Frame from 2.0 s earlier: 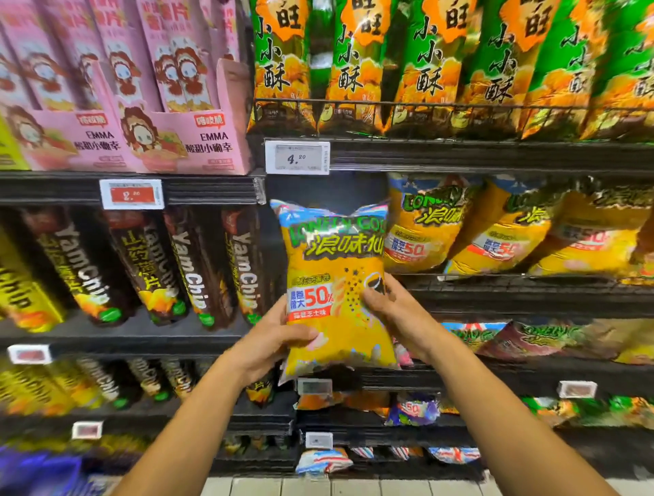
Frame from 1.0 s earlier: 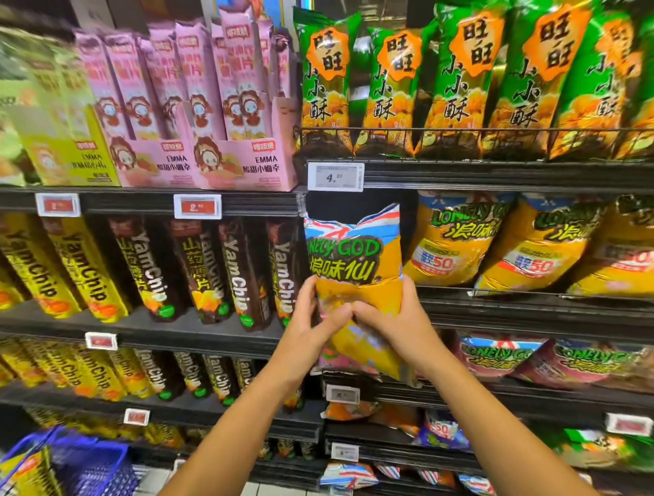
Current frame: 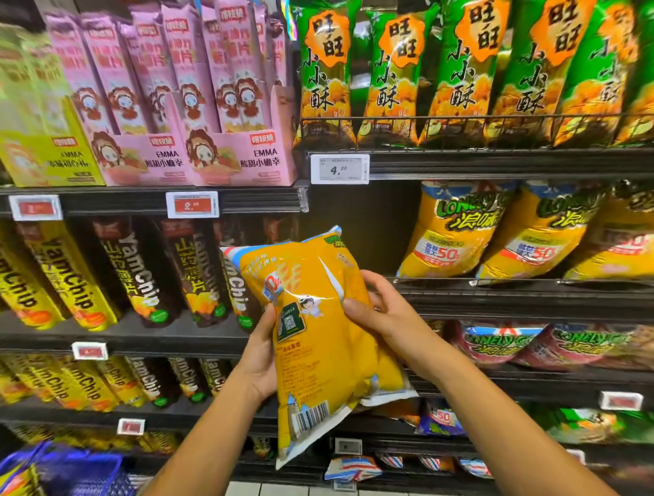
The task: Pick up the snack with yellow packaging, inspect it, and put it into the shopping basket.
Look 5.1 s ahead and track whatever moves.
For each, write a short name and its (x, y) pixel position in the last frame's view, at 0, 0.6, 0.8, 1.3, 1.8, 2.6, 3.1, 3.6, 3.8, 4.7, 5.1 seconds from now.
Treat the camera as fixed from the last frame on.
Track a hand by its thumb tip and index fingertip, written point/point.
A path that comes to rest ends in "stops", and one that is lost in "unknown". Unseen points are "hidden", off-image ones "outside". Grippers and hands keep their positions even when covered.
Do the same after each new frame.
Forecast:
yellow Lonely God snack bag: (322, 332) (340, 316) (340, 315) (344, 317) (351, 319) (359, 319) (352, 329) (283, 369) (228, 387) outside outside
left hand: (285, 308)/(328, 307) (318, 317)/(321, 303) (320, 316)/(323, 302) (331, 316)/(326, 294) (338, 318)/(331, 298) (350, 317)/(339, 296) (350, 327)/(330, 301) (267, 374)/(254, 353) (199, 408)/(207, 381) outside outside
right hand: (345, 308)/(347, 277) (335, 315)/(365, 260) (337, 315)/(366, 261) (349, 300)/(375, 259) (350, 314)/(379, 259) (366, 316)/(387, 264) (365, 328)/(366, 281) (302, 368)/(294, 326) (242, 377)/(241, 338) outside outside

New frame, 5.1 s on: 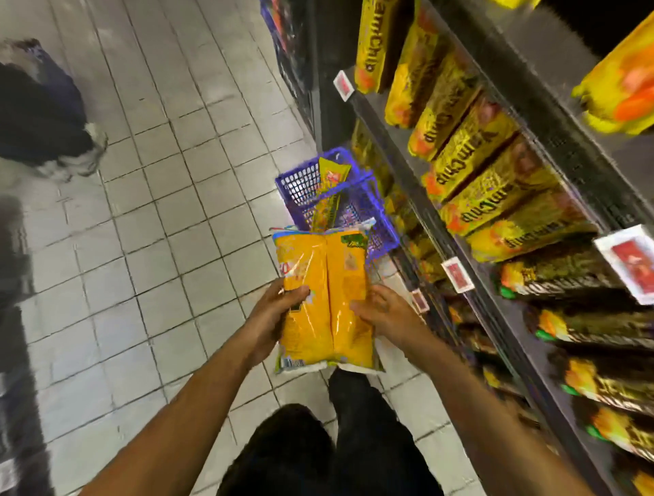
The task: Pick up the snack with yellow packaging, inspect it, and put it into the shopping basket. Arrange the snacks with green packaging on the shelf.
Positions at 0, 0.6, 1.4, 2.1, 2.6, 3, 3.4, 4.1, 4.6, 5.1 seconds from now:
yellow Lonely God snack bag: (325, 299) (350, 235) (340, 229) (339, 222) (339, 222) hidden hidden hidden hidden hidden
left hand: (313, 285)/(310, 275) (329, 226)/(329, 226) (328, 239)/(330, 238) (309, 224)/(313, 226) (531, 325)/(554, 336) unknown
right hand: (354, 301)/(354, 288) (360, 241)/(361, 236) (344, 240)/(351, 238) (378, 241)/(378, 238) outside unknown

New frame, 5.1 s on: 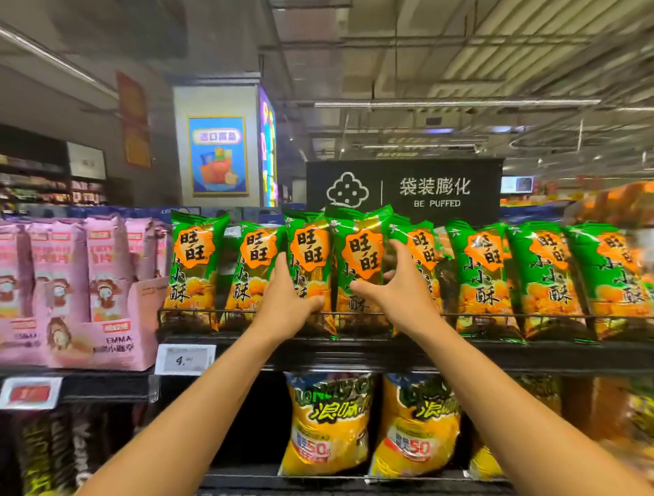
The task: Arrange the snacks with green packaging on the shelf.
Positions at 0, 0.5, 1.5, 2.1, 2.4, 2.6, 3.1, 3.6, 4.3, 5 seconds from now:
green Want Want snack bag: (311, 271) (280, 223) (243, 239) (245, 248) (230, 247) (225, 243) (248, 237) (247, 246) (244, 248) (250, 252)
green Want Want snack bag: (362, 268) (369, 230) (331, 248) (333, 252) (341, 251) (341, 245) (339, 223) (331, 245) (373, 247) (351, 245)
left hand: (325, 297)/(282, 247) (306, 261)/(255, 218) (240, 261)/(228, 234) (234, 260)/(244, 244) (208, 247)/(249, 255) (202, 247)/(249, 258) (244, 261)/(250, 244) (242, 262)/(251, 245) (233, 257)/(253, 250) (234, 259)/(252, 250)
right hand: (349, 282)/(385, 237) (356, 247)/(399, 211) (329, 246)/(332, 241) (330, 245)/(333, 242) (354, 239)/(331, 245) (361, 236)/(330, 244) (331, 232)/(354, 219) (319, 250)/(347, 232) (378, 249)/(332, 245) (367, 235)/(329, 242)

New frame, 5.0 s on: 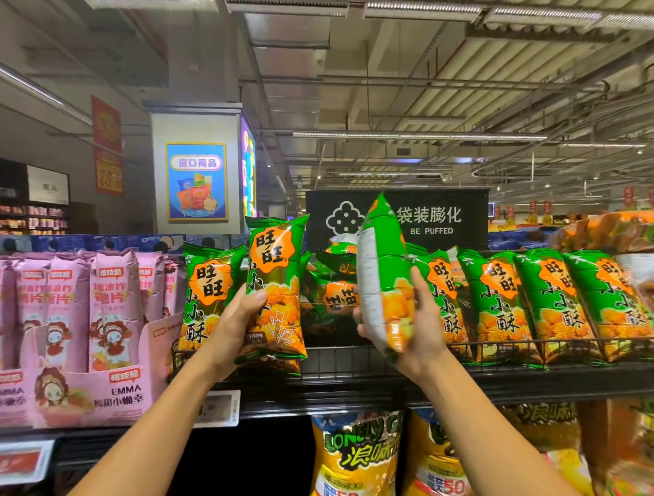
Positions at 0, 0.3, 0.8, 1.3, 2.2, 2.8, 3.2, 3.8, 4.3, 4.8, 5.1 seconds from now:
green Want Want snack bag: (275, 286) (274, 285) (267, 272) (249, 302) (279, 262) (287, 274) (279, 269) (290, 252) (313, 262) (325, 292) (323, 301)
green Want Want snack bag: (386, 278) (365, 269) (372, 279) (365, 300) (392, 261) (383, 272) (386, 268) (407, 254) (401, 263) (387, 300) (387, 302)
left hand: (267, 296)/(273, 283) (270, 299)/(270, 280) (269, 324)/(261, 275) (266, 341)/(269, 304) (286, 284)/(287, 275) (288, 248)/(303, 276) (275, 239)/(298, 276) (298, 247)/(296, 255) (326, 287)/(284, 254) (333, 309)/(317, 288) (331, 316)/(300, 278)
right hand: (404, 268)/(360, 276) (370, 272)/(360, 262) (358, 324)/(367, 280) (351, 347)/(359, 297) (384, 273)/(382, 264) (387, 237)/(359, 277) (388, 232)/(360, 276) (416, 232)/(393, 248) (390, 278)/(410, 258) (386, 302)/(410, 272) (387, 304)/(397, 286)

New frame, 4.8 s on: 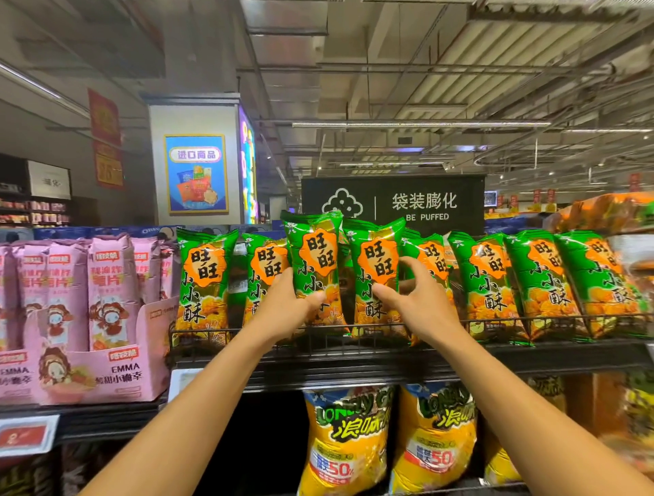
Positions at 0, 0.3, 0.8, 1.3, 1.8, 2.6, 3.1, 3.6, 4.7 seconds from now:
green Want Want snack bag: (204, 288) (204, 288) (204, 288) (204, 288) (204, 288) (179, 237) (205, 236) (202, 242) (191, 252)
left hand: (324, 289)/(309, 270) (322, 296)/(292, 260) (324, 299)/(290, 258) (325, 302)/(289, 263) (300, 308)/(283, 277) (199, 268)/(170, 243) (201, 263)/(206, 246) (202, 274)/(204, 249) (182, 257)/(207, 250)
right hand: (375, 282)/(399, 254) (376, 284)/(386, 268) (379, 283)/(402, 262) (383, 288)/(404, 268) (376, 290)/(382, 265) (236, 285)/(243, 262) (222, 283)/(223, 272) (232, 276)/(228, 280) (223, 288)/(217, 278)

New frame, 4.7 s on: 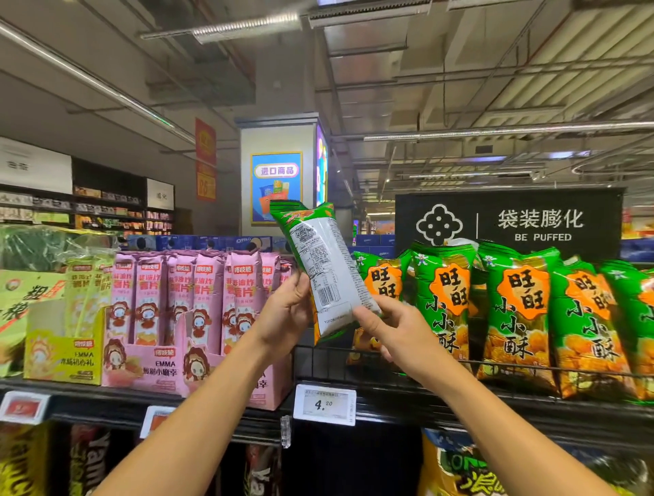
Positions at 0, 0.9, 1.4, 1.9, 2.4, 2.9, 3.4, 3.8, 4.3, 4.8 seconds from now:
green Want Want snack bag: (327, 271) (335, 259) (342, 266) (339, 265) (331, 264) (324, 292) (326, 307) stops
left hand: (320, 276)/(330, 268) (348, 262)/(325, 258) (330, 272)/(334, 262) (333, 305)/(325, 260) (318, 296)/(316, 258) (314, 300)/(308, 269) (318, 312)/(306, 287) (353, 308)/(350, 278) (538, 330)/(536, 302) (623, 339)/(590, 308)
right hand: (357, 310)/(347, 299) (341, 305)/(344, 276) (355, 326)/(353, 293) (361, 329)/(357, 279) (350, 318)/(349, 279) (376, 325)/(370, 314) (387, 330)/(379, 322) (469, 331)/(463, 314) outside outside

